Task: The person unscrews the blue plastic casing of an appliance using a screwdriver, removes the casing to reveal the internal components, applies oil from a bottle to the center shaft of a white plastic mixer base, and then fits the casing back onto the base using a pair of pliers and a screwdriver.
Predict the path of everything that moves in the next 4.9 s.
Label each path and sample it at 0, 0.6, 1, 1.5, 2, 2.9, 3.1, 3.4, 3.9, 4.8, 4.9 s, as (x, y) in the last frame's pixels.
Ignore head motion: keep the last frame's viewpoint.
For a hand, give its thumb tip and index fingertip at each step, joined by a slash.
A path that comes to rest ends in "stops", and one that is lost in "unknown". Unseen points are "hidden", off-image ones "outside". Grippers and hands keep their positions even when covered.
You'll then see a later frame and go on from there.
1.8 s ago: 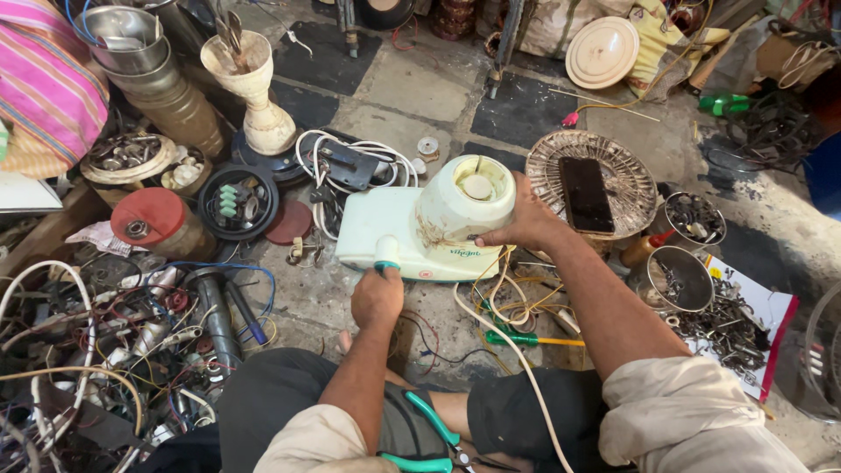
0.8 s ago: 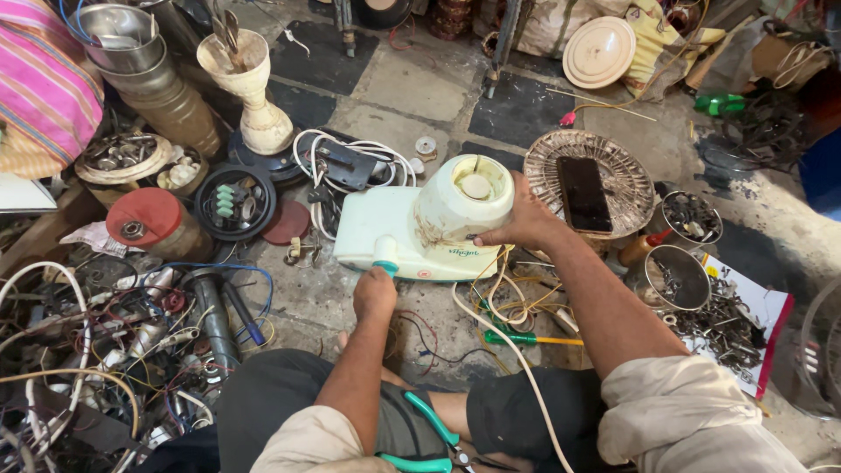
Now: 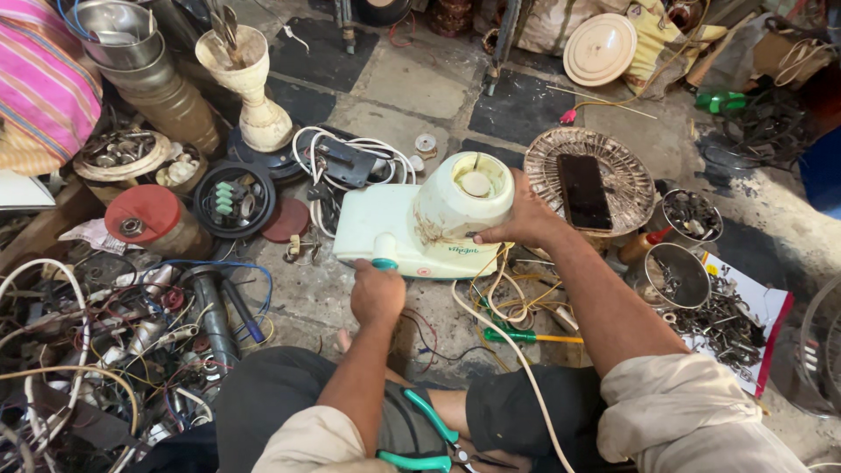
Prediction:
left hand: (387, 269)/(367, 270) (387, 269)/(379, 275) (377, 267)/(390, 285) (378, 266)/(391, 287) (380, 266)/(393, 287) (379, 263)/(385, 278) (380, 265)/(381, 277) (384, 266)/(377, 271) (379, 265)/(383, 276) stops

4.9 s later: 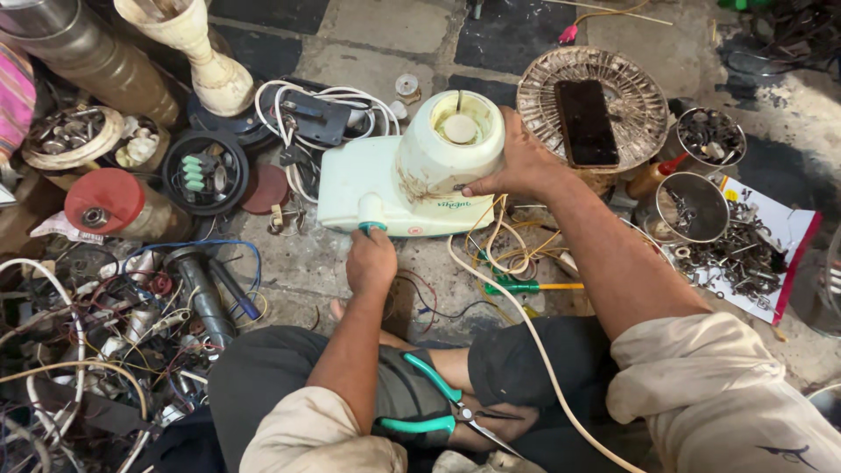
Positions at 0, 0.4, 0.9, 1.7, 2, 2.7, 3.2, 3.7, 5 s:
white plastic mixer base: (411, 172) (410, 171) (408, 174) (412, 172) (412, 171) (410, 167) (413, 171) (413, 195) (411, 211)
left hand: (374, 228)/(367, 239) (365, 224)/(379, 241) (363, 226)/(377, 241) (374, 227)/(371, 238) (368, 222)/(373, 238) (409, 207)/(371, 173) (463, 201)/(422, 103) (458, 246)/(421, 172) (433, 240)/(425, 208)
right hand: (467, 196)/(501, 106) (466, 191)/(510, 111) (464, 194)/(514, 116) (469, 195)/(516, 114) (471, 193)/(519, 112) (486, 177)/(515, 120) (499, 110)/(488, 100) (512, 187)/(500, 157) (509, 251)/(507, 210)

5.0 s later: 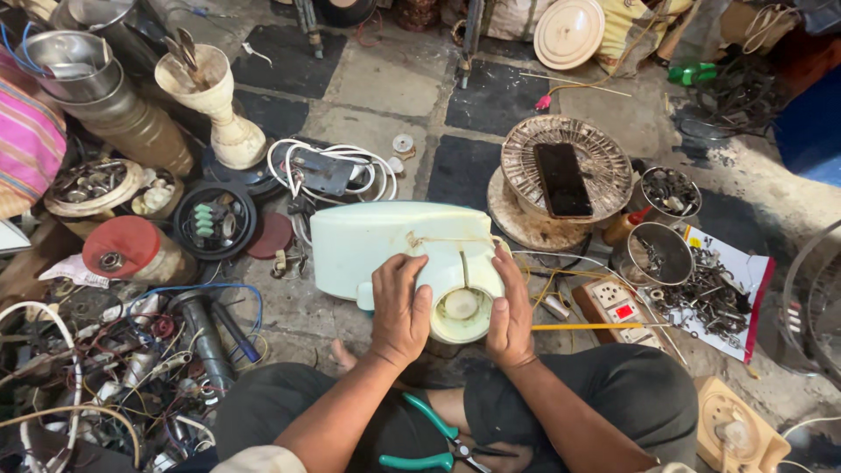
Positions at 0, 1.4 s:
left hand: (428, 287)/(420, 257) (366, 312)/(371, 306)
right hand: (499, 297)/(497, 259) (496, 253)/(493, 222)

